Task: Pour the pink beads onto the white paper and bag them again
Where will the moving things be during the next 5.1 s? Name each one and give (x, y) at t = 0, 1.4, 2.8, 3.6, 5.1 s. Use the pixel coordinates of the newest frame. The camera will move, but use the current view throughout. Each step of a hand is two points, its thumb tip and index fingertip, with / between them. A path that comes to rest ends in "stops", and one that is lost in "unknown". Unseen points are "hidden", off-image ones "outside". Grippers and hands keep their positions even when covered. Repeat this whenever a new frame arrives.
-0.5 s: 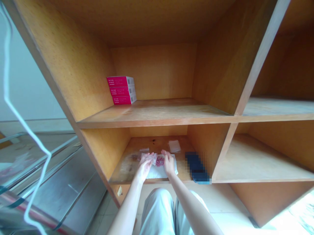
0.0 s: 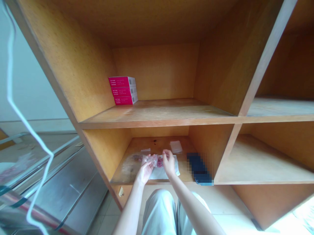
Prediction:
small clear zip bag: (151, 160) (155, 159) (157, 163) stops
left hand: (151, 162)/(150, 155) (151, 161)/(153, 155) (152, 161)/(153, 159) (153, 161)/(152, 161) (155, 163)/(155, 162)
right hand: (164, 152)/(163, 152) (161, 152)/(161, 153) (159, 157)/(158, 158) (162, 157)/(163, 161) (158, 161)/(159, 162)

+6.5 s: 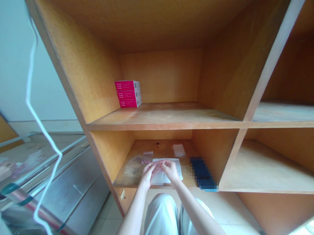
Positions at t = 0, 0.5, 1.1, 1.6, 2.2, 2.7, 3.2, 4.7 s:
small clear zip bag: (158, 167) (160, 166) (161, 159) (168, 154) (178, 149) stops
left hand: (157, 165)/(158, 163) (156, 164)/(158, 162) (157, 165)/(158, 162) (155, 164)/(156, 160) (155, 163)/(156, 161) (155, 163)/(156, 160) (155, 164)/(156, 161) (151, 157)/(150, 161)
right hand: (161, 162)/(160, 166) (161, 160)/(160, 167) (166, 154)/(164, 152) (170, 155)/(169, 149) (178, 149)/(179, 144) (180, 154)/(184, 147) (182, 155)/(186, 149) (180, 162)/(177, 154)

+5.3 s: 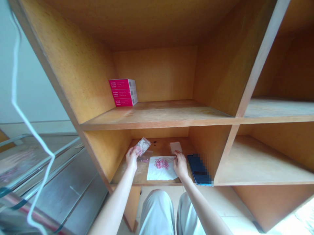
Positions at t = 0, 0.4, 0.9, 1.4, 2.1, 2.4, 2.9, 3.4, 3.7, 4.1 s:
small clear zip bag: (142, 146) (149, 158) (152, 161) (149, 160) (148, 158) stops
left hand: (137, 148)/(137, 148) (142, 160)/(142, 159) (146, 161)/(144, 159) (148, 162)/(149, 160) (150, 160)/(151, 162) (149, 160)/(149, 164) (148, 159)/(148, 163) (147, 159)/(148, 163) (148, 159)/(149, 161) (150, 158)/(150, 159)
right hand: (177, 159)/(174, 153) (174, 157)/(171, 154) (158, 159)/(158, 161) (155, 162)/(153, 160) (153, 160)/(154, 165) (152, 160)/(152, 165) (153, 159)/(152, 161) (156, 158)/(156, 157) (156, 158)/(153, 156) (157, 156)/(154, 160)

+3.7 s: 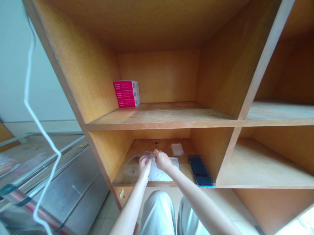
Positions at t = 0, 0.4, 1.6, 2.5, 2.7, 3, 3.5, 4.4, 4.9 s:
small clear zip bag: (150, 157) (151, 157) (153, 154) (151, 158) (151, 157) (151, 158) (153, 158) (158, 159) (158, 159)
left hand: (150, 159)/(151, 162) (152, 158)/(152, 160) (154, 163)/(154, 157) (155, 161)/(154, 153) (154, 161)/(153, 153) (154, 162)/(153, 154) (155, 163)/(154, 155) (167, 166)/(167, 162) (166, 165)/(164, 160)
right hand: (158, 158)/(155, 156) (159, 157)/(156, 161) (155, 152)/(154, 152) (155, 159)/(153, 157) (160, 154)/(157, 154) (173, 149)/(168, 149) (174, 153)/(168, 152) (170, 154)/(163, 154) (173, 154)/(165, 153)

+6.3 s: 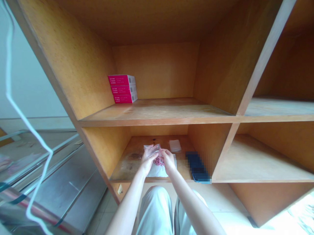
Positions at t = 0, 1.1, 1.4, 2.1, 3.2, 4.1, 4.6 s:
small clear zip bag: (152, 151) (156, 157) (156, 158) (157, 159) stops
left hand: (158, 154)/(154, 146) (154, 152)/(154, 150) (154, 152)/(155, 152) (156, 152)/(157, 153) (158, 149)/(157, 149) (155, 148)/(155, 149) (153, 149)/(154, 150)

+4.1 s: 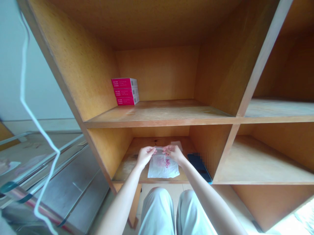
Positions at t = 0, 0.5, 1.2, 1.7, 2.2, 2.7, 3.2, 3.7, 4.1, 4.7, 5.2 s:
small clear zip bag: (160, 157) (160, 158) (172, 144) (175, 146) stops
small clear zip bag: hidden hidden (147, 153) (147, 153) (147, 153) (147, 153) (148, 153) (144, 146) (149, 149) (146, 159) (148, 159)
left hand: (157, 149)/(157, 150) (155, 150)/(156, 151) (148, 158)/(148, 156) (149, 161)/(149, 158) (150, 162)/(152, 161) (152, 164)/(154, 163) (150, 158)/(149, 154) (143, 149)/(143, 150) (142, 149)/(143, 149) (145, 160)/(143, 156) (150, 158)/(150, 161)
right hand: (163, 149)/(162, 151) (165, 150)/(163, 149) (175, 144)/(175, 141) (177, 146)/(177, 144) (179, 147)/(177, 145) (173, 158)/(170, 157) (174, 158)/(172, 157) (176, 158)/(173, 156) (163, 149)/(163, 146) (152, 158)/(154, 158) (153, 159)/(152, 163)

